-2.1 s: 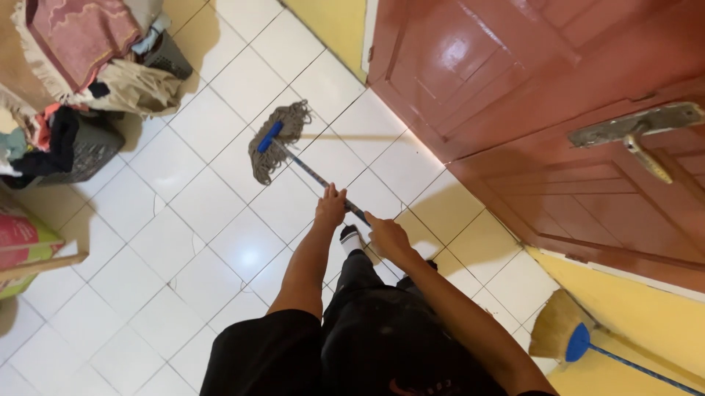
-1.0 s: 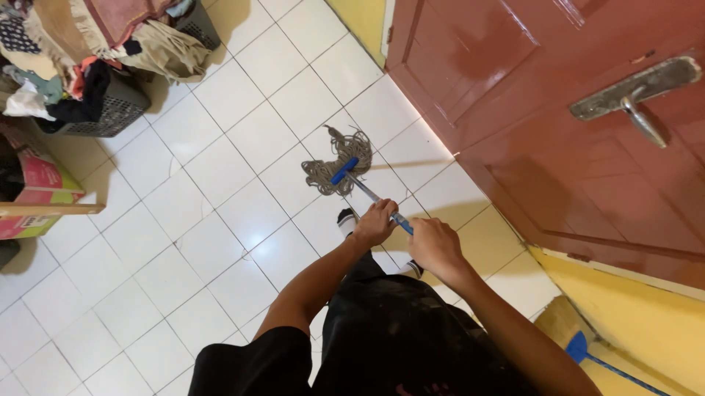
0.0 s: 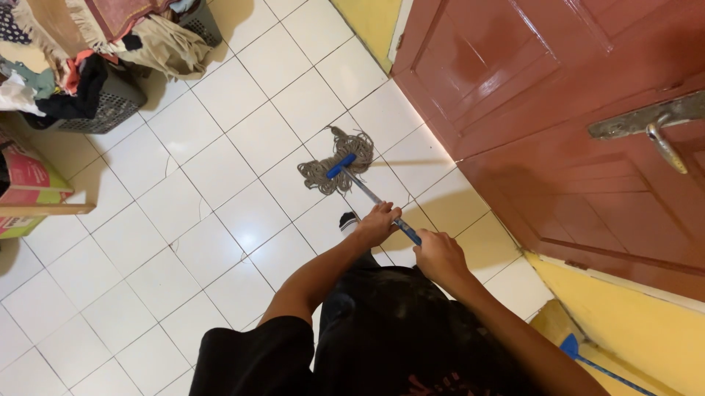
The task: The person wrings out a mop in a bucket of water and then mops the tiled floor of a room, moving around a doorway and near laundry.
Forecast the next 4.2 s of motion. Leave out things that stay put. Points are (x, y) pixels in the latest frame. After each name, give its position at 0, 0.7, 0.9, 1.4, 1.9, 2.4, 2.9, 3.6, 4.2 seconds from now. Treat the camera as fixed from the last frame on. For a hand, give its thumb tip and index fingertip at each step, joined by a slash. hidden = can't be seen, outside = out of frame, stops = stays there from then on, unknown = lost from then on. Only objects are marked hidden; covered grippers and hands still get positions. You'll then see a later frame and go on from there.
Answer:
string mop with blue handle: (361, 186) (352, 177) (360, 187) (345, 168) (355, 182) (362, 177) (370, 177) (381, 192) (381, 192)
left hand: (399, 226)/(396, 214) (397, 214)/(378, 195) (402, 221)/(385, 202) (391, 218)/(374, 196) (401, 229)/(386, 206) (406, 233)/(395, 208) (406, 222)/(396, 201) (424, 248)/(415, 222) (430, 248)/(424, 225)
right hand: (416, 247)/(420, 245) (406, 233)/(408, 237) (409, 238)/(410, 239) (398, 239)/(396, 236) (413, 252)/(406, 242) (428, 252)/(430, 253) (428, 243)/(431, 249) (448, 270)/(451, 274) (460, 271)/(459, 270)

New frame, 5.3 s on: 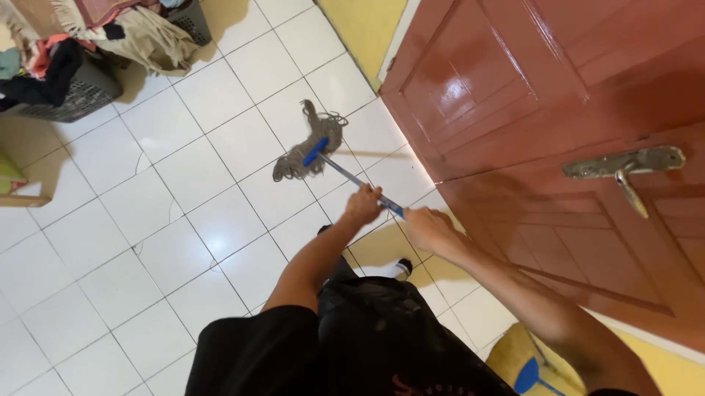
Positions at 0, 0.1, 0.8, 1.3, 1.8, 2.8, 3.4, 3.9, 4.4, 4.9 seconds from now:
string mop with blue handle: (342, 171) (351, 183) (370, 197) (376, 204) (349, 175) (351, 183) (355, 174) (394, 214) (367, 191) (328, 152)
left hand: (385, 207)/(378, 194) (399, 219)/(390, 204) (413, 226)/(398, 213) (409, 240)/(406, 229) (397, 217)/(387, 203) (389, 224)/(386, 214) (396, 219)/(392, 204) (443, 253)/(442, 242) (407, 230)/(409, 226) (350, 200)/(358, 177)
right hand: (417, 225)/(408, 216) (428, 235)/(416, 218) (422, 249)/(419, 230) (426, 261)/(422, 251) (416, 235)/(406, 219) (413, 246)/(406, 236) (419, 234)/(412, 222) (480, 275)/(467, 258) (438, 258)/(431, 248) (381, 210)/(376, 193)

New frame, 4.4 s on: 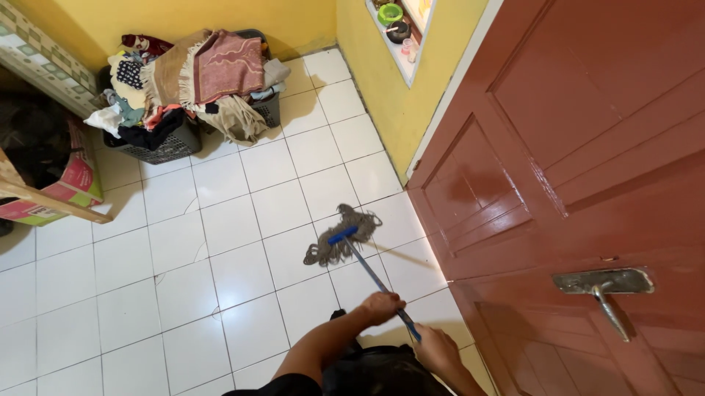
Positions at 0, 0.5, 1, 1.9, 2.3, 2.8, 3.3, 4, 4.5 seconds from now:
string mop with blue handle: (365, 264) (339, 223) (361, 257) (393, 301) (372, 268) (349, 233) (387, 282) (381, 283) (377, 282)
left hand: (398, 312)/(401, 309) (350, 271)/(362, 252) (386, 308)/(396, 294) (434, 356)/(434, 347) (404, 312)/(407, 303) (377, 290)/(388, 270) (438, 350)/(433, 331) (428, 338)/(418, 322) (420, 327)/(410, 315)
right hand: (418, 343)/(414, 332) (374, 284)/(374, 268) (420, 332)/(414, 319) (465, 382)/(460, 364) (430, 333)/(425, 324) (403, 296)/(399, 288) (454, 356)/(449, 347) (443, 351)/(440, 348) (432, 343)/(429, 340)

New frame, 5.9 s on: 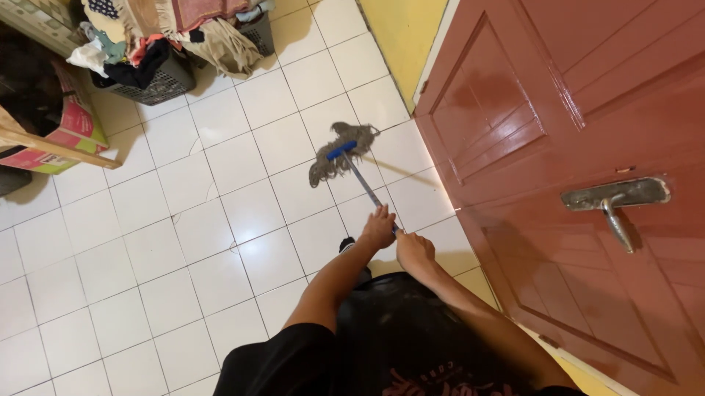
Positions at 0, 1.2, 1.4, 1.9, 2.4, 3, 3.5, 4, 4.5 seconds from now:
string mop with blue handle: (362, 180) (388, 220) (389, 220) (358, 172) (383, 188) (394, 224) (363, 177) (378, 211) (372, 214)
left hand: (401, 231)/(393, 215) (435, 275)/(425, 259) (439, 273)/(428, 258) (399, 218)/(393, 205) (423, 240)/(426, 224) (429, 269)/(429, 257) (399, 222)/(396, 214) (422, 272)/(425, 266) (409, 279)/(416, 272)
right hand: (405, 244)/(401, 240) (451, 285)/(448, 281) (450, 279)/(449, 278) (399, 244)/(400, 242) (473, 309)/(470, 293) (468, 318)/(465, 306) (416, 257)/(413, 249) (441, 318)/(435, 312) (426, 322)/(421, 317)

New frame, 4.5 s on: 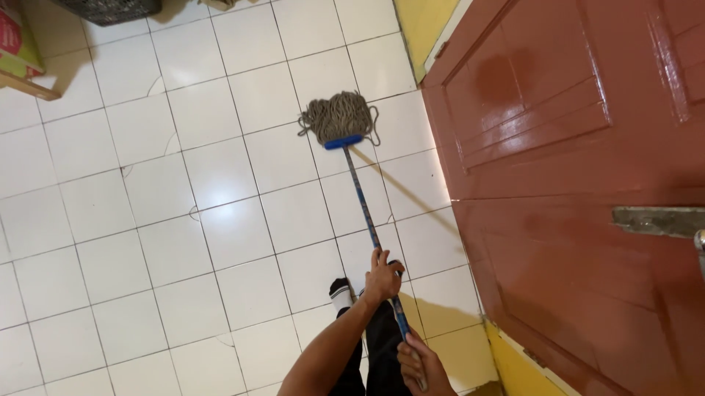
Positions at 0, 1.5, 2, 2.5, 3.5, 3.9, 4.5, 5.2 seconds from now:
string mop with blue handle: (361, 197) (374, 226) (369, 212) (356, 154) (367, 179) (326, 104) (368, 65) (470, 250)
left hand: (395, 279)/(404, 270) (415, 302)/(436, 286) (408, 290)/(427, 275) (390, 210)/(403, 203) (409, 238)/(423, 220) (359, 151)/(358, 143) (372, 137)/(390, 117) (482, 314)/(485, 298)
right hand: (411, 336)/(405, 327) (439, 367)/(433, 359) (432, 355)/(427, 351) (406, 259)/(409, 270) (430, 289)/(430, 286) (384, 188)/(384, 184) (400, 150)/(397, 153) (525, 387)/(532, 385)

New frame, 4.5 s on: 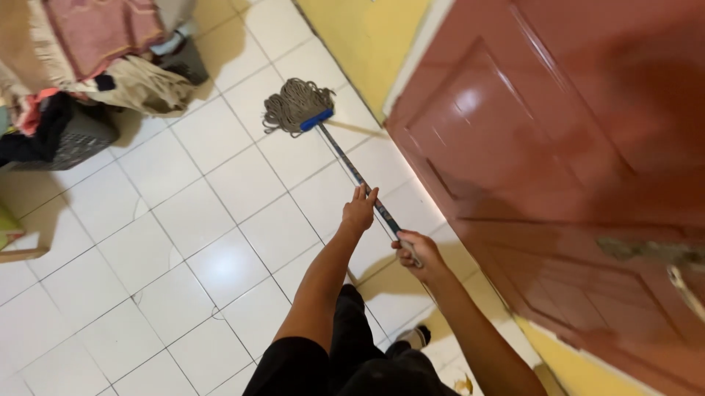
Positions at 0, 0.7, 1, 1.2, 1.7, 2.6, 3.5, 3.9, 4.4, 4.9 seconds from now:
string mop with blue handle: (344, 157) (489, 294) (494, 291) (477, 261) (469, 227) (518, 310) (410, 226) (421, 293) outside (382, 302)
left hand: (365, 210)/(375, 187) (516, 340)/(513, 324) (513, 335)/(512, 323) (494, 308)/(493, 299) (485, 278)/(483, 265) (536, 365)/(535, 348) (413, 275)/(414, 262) (418, 344)/(425, 324) outside (386, 336)/(390, 315)
right hand: (401, 233)/(398, 234) outside outside/(574, 382) (553, 378)/(550, 353) (546, 335)/(544, 311) outside (447, 344)/(451, 321) outside outside outside

